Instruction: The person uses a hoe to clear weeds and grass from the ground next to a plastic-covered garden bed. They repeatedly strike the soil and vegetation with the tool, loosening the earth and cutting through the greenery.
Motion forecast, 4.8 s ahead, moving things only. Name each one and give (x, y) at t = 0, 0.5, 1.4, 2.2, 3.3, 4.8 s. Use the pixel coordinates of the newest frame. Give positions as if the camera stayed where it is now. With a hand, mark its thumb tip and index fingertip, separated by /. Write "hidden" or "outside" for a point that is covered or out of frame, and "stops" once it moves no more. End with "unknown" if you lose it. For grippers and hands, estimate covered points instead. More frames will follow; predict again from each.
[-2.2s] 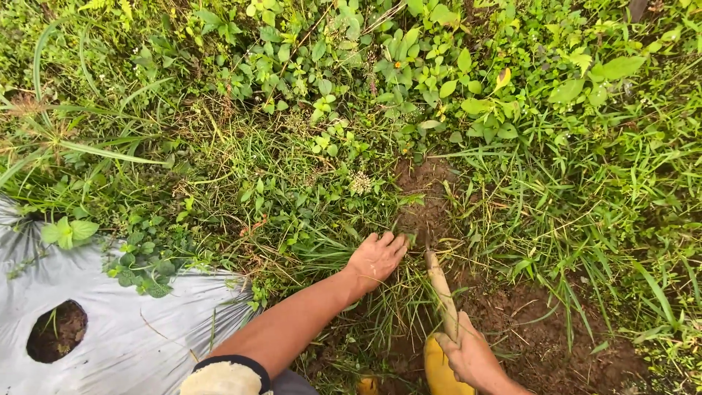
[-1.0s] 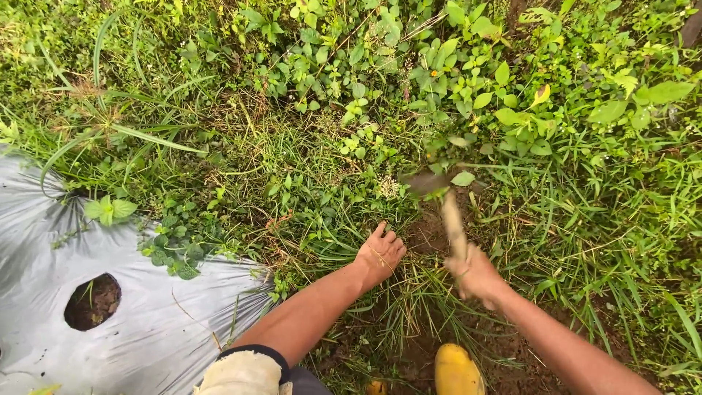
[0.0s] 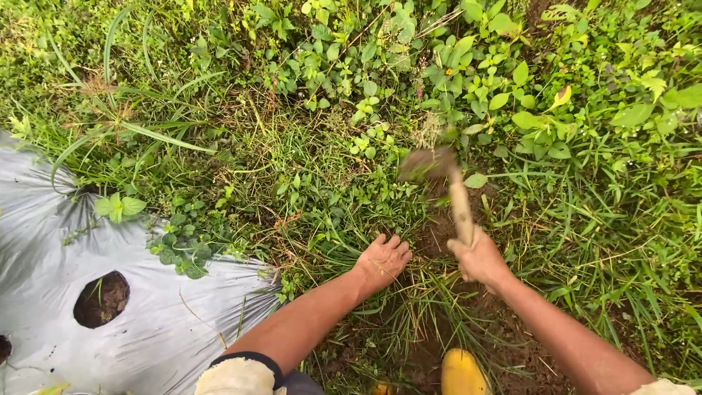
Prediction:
short wooden-handled hoe: (457, 193) (431, 227) (458, 230) (460, 282) (455, 337) (406, 260)
clump of cut grass and weeds: (416, 293) (405, 295) (406, 284) (406, 302) (408, 335) (385, 342)
left hand: (398, 264)/(403, 259) (382, 240)/(415, 212) (383, 260)/(401, 237) (381, 289)/(397, 273) (389, 296)/(434, 280) (394, 326)/(392, 299)
right hand: (451, 245)/(455, 244) (438, 284)/(441, 278) (452, 281)/(458, 269) (463, 346)/(475, 332) (461, 389)/(477, 367) (422, 318)/(427, 294)

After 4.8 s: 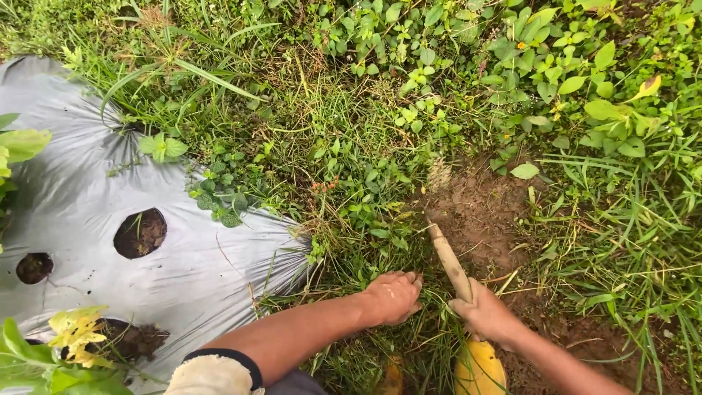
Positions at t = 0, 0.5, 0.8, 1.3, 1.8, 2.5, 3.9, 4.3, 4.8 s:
short wooden-handled hoe: (441, 244) (450, 287) (459, 275) (471, 292) (474, 303) (481, 257) (470, 217) (454, 254) (457, 178)
clump of cut grass and weeds: (406, 320) (404, 316) (404, 316) (404, 321) (404, 324) (405, 328) (385, 303) (384, 303) (387, 316)
left hand: (419, 307)/(420, 280) (411, 296)/(419, 251) (401, 293)/(403, 268) (385, 291)/(401, 281) (388, 304)/(420, 285) (386, 317)/(412, 301) (356, 260)/(366, 223) (375, 286)/(374, 254) (405, 308)/(389, 283)
right hand: (450, 304)/(457, 281) (459, 355)/(469, 331) (467, 338)/(475, 332) (478, 365)/(490, 351) (478, 369)/(489, 364) (479, 326)/(490, 327) (466, 283)/(476, 277) (469, 317)/(473, 301) (449, 250)/(456, 242)

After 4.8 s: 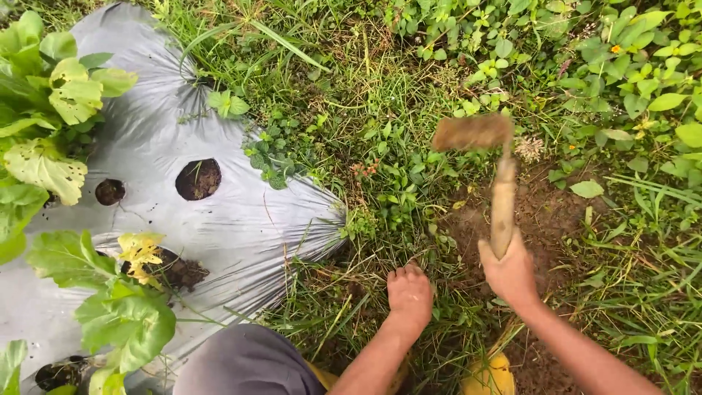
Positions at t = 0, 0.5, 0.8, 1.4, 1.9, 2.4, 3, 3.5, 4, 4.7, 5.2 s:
short wooden-handled hoe: (505, 181) (516, 173) (462, 213) (469, 197) (466, 206) (466, 292) (537, 189) (515, 198) (480, 251) (495, 327) (520, 311)
clump of cut grass and weeds: (406, 305) (403, 308) (399, 308) (398, 313) (397, 312) (392, 310) (393, 311) (395, 309) (396, 312) (405, 322) (404, 323)
left hand: (425, 301)/(413, 274) (429, 317)/(424, 283) (420, 317)/(424, 284) (422, 326)/(423, 288) (432, 327)/(422, 290) (451, 343)/(431, 281) (432, 327)/(426, 280) (430, 327)/(427, 284) (447, 335)/(427, 287) (442, 332)/(444, 309) (421, 324)/(435, 320)
right hand: (482, 253)/(491, 246) (478, 243)/(488, 231) (476, 273)/(480, 260) (469, 257)/(475, 253) (465, 274)/(469, 262) (497, 362)/(495, 342) (496, 262)/(509, 255) (488, 269)/(504, 256) (492, 319)/(495, 303) outside/(518, 386) (522, 382)/(528, 375)

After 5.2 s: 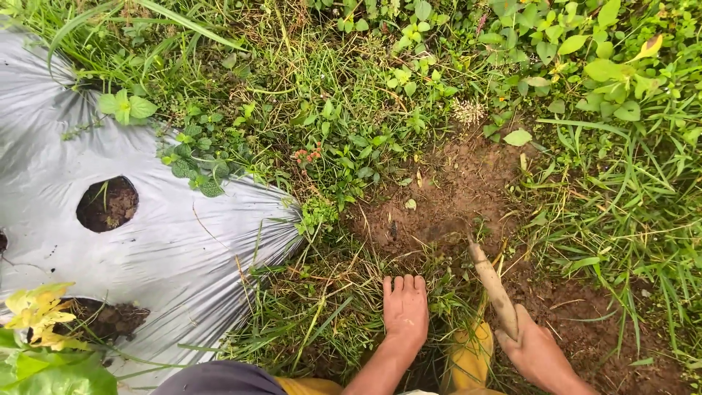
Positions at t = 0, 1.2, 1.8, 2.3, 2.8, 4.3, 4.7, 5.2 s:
short wooden-handled hoe: (483, 266) (539, 239) (441, 269) (430, 239) (431, 216) (434, 204) (425, 225) (384, 254)
clump of cut grass and weeds: (380, 305) (374, 310) (355, 295) (340, 307) (337, 305) (342, 294) stops
left hand: (396, 301)/(408, 294) (402, 317)/(410, 295) (379, 306)/(369, 282) (374, 329)/(367, 315) (376, 326)/(364, 309) (340, 267)/(330, 251) (340, 270)/(331, 246) (348, 258)/(354, 225)
right hand: (497, 330)/(500, 323) (514, 316)/(521, 303) (467, 348)/(471, 333) (453, 305)/(456, 293) (442, 278)/(445, 270) (441, 268)/(452, 265) (437, 275)/(448, 272) (408, 316)/(413, 303)

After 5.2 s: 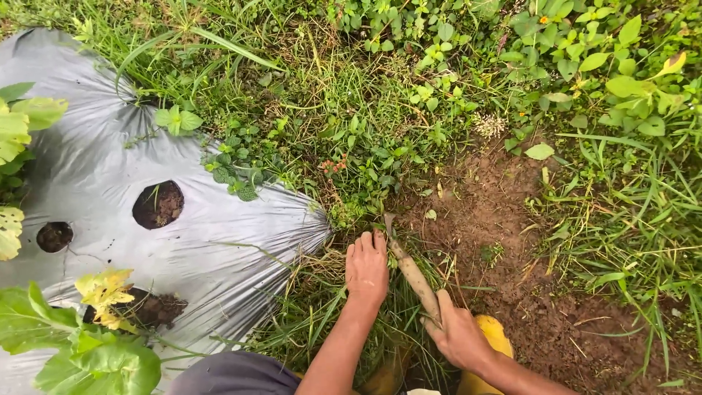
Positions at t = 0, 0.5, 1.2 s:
short wooden-handled hoe: (404, 261) (435, 241) (604, 251)
clump of cut grass and weeds: (360, 296) (362, 289) (398, 277)
left hand: (369, 264)/(375, 232) (368, 262)/(377, 233) (405, 255)/(386, 233)
right hand: (427, 323)/(432, 310) (438, 300)/(448, 297) (559, 307)/(568, 311)

